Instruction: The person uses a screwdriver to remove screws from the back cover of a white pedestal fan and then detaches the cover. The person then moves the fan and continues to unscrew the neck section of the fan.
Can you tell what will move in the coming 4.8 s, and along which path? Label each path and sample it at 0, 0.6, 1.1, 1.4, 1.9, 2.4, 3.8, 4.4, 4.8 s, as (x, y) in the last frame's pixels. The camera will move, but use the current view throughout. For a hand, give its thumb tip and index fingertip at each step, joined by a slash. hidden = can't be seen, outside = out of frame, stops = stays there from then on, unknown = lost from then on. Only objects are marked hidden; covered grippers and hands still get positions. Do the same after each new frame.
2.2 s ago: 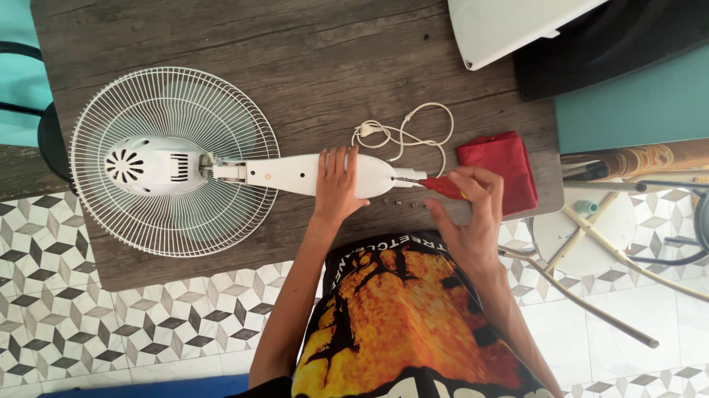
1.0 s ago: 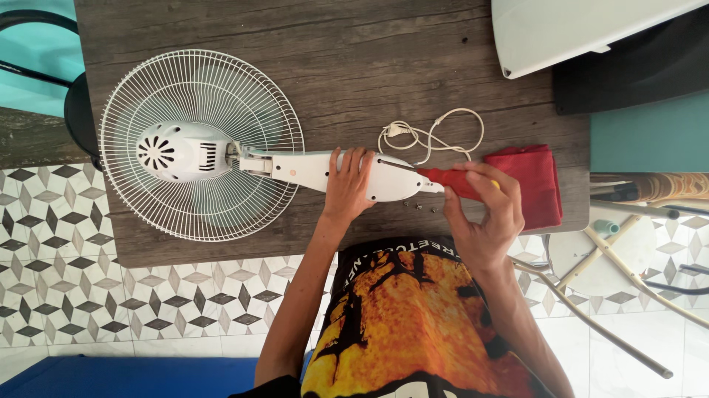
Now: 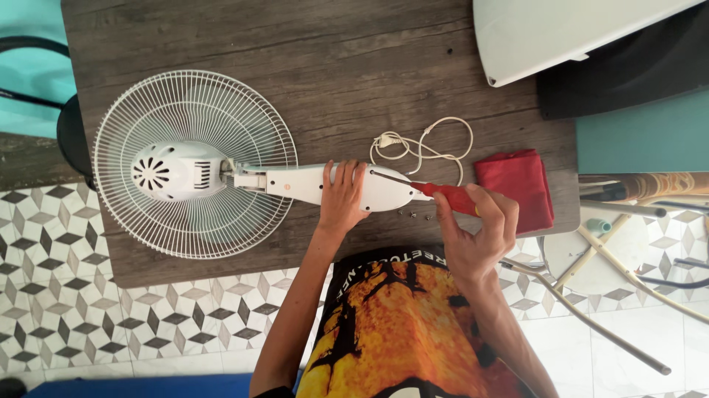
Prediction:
red screwdriver with yellow cap: (442, 193) (410, 218) (397, 192) (384, 200) (392, 196) (396, 190) (380, 199) (387, 203) (385, 204)
right hand: (437, 196)/(473, 187) (404, 220)/(431, 221) (396, 204)/(410, 190) (389, 214)/(399, 204) (392, 208)/(412, 195) (386, 206)/(421, 184) (376, 217)/(414, 172) (385, 213)/(428, 180) (377, 209)/(406, 186)

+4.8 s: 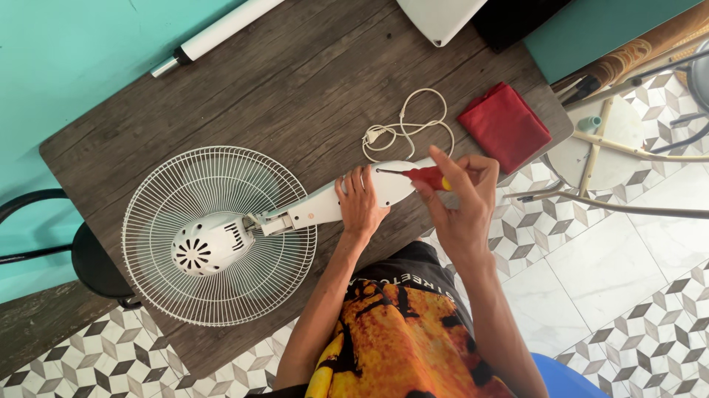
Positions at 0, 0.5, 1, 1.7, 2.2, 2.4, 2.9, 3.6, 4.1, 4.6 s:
red screwdriver with yellow cap: (422, 176) (428, 172) (422, 172) (421, 167) stops
left hand: (385, 205)/(367, 166) (385, 204)/(367, 165) (393, 196)/(371, 162) (411, 178)/(416, 155) (412, 178)/(412, 157) (410, 179)/(412, 154) (411, 178)/(413, 156) (409, 170)/(412, 152) (412, 175)/(413, 153) (417, 179)/(413, 163)
right hand: (416, 184)/(436, 150) (430, 181)/(453, 148) (416, 180)/(446, 154) (421, 184)/(442, 140) (415, 177)/(434, 151) (423, 181)/(432, 149) (412, 179)/(428, 150) (407, 184)/(426, 151) (418, 177)/(439, 126) (408, 172)/(424, 147)

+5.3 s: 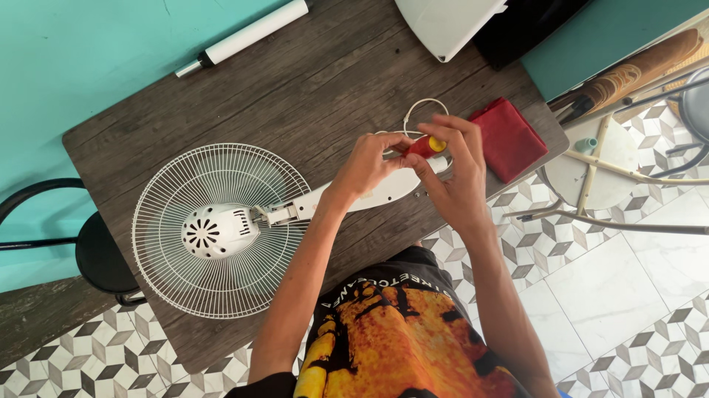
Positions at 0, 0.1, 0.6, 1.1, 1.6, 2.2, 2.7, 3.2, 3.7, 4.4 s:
red screwdriver with yellow cap: (419, 148) (421, 151) (419, 145) (419, 148) (420, 146) (421, 135) (436, 128) (433, 132) (436, 130) (436, 122)
left hand: (415, 162)/(415, 147) (420, 167)/(417, 154) (414, 161)/(423, 136) (419, 164)/(412, 150) (416, 157)/(420, 139) (417, 153)/(419, 131) (432, 149)/(423, 136) (421, 152)/(424, 137) (431, 154)/(425, 139) (432, 145)/(428, 123)
right hand: (411, 160)/(427, 127) (411, 156)/(431, 127) (424, 153)/(448, 107) (413, 151)/(431, 125) (412, 157)/(426, 117) (425, 141)/(455, 84) (429, 126)/(448, 97) (441, 133)/(449, 80) (440, 131)/(462, 83) (442, 123)/(465, 78)

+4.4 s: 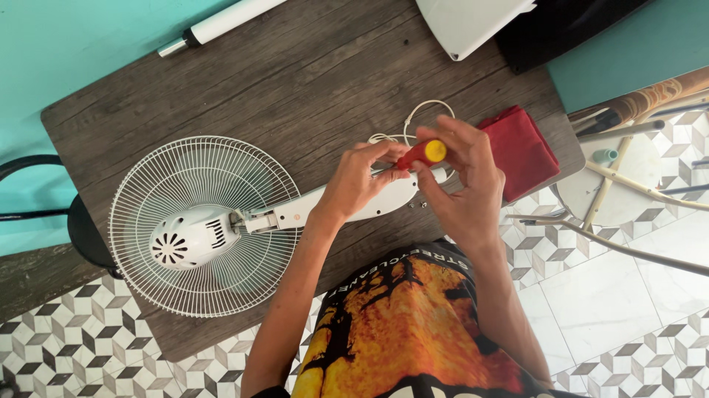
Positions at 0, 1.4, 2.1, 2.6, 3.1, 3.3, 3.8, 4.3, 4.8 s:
right hand: (416, 164)/(445, 120) (412, 160)/(439, 122) (411, 164)/(428, 123) (406, 160)/(424, 126) (420, 162)/(429, 114) (412, 162)/(429, 127) (418, 168)/(419, 122) (409, 158)/(435, 115) (403, 160)/(422, 132)

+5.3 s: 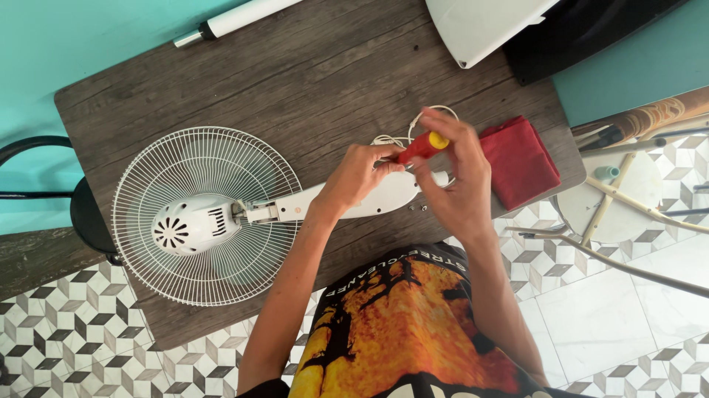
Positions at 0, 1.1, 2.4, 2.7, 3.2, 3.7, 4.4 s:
red screwdriver with yellow cap: (417, 149) (410, 153) (423, 195) (432, 180) (438, 178) (410, 173) (408, 163)
left hand: (403, 168)/(403, 153) (408, 172)/(386, 165) (361, 226)/(358, 179) (362, 226)/(357, 179) (361, 220)/(357, 172) (393, 187)/(413, 154) (402, 181)/(403, 159)
right hand: (414, 161)/(426, 120) (403, 159)/(427, 123) (425, 207)/(448, 184) (444, 187)/(452, 165) (447, 188)/(472, 146) (411, 190)/(431, 161) (410, 174)/(418, 137)

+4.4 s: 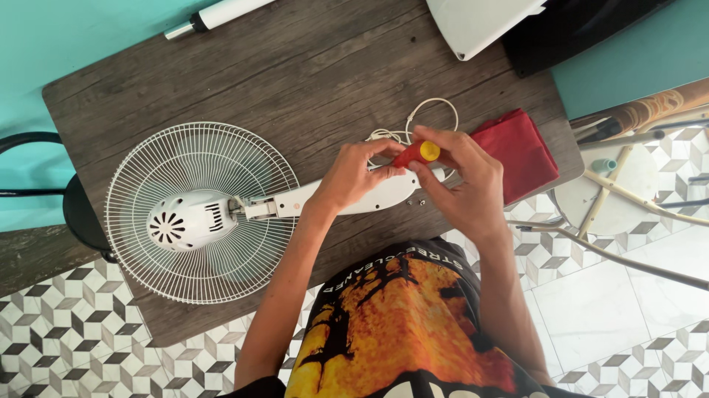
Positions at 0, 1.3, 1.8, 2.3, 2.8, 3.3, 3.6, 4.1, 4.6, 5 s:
red screwdriver with yellow cap: (411, 156) (401, 147) (390, 154) (385, 153) (393, 148) (393, 146) stops
left hand: (404, 174)/(405, 153) (396, 158)/(389, 142) (389, 160)/(389, 147) (378, 166)/(385, 147) (384, 174)/(390, 144) (386, 160)/(385, 149) (385, 160)/(390, 142) (384, 160)/(381, 146) (374, 151)/(383, 137) (381, 161)/(389, 136)
right hand: (413, 166)/(422, 128) (391, 151)/(401, 123) (373, 168)/(394, 128) (373, 163)/(387, 114) (378, 157)/(420, 101) (376, 153)/(404, 113) (376, 156)/(391, 110) (369, 152)/(383, 118) (361, 151)/(394, 108) (380, 158)/(403, 105)

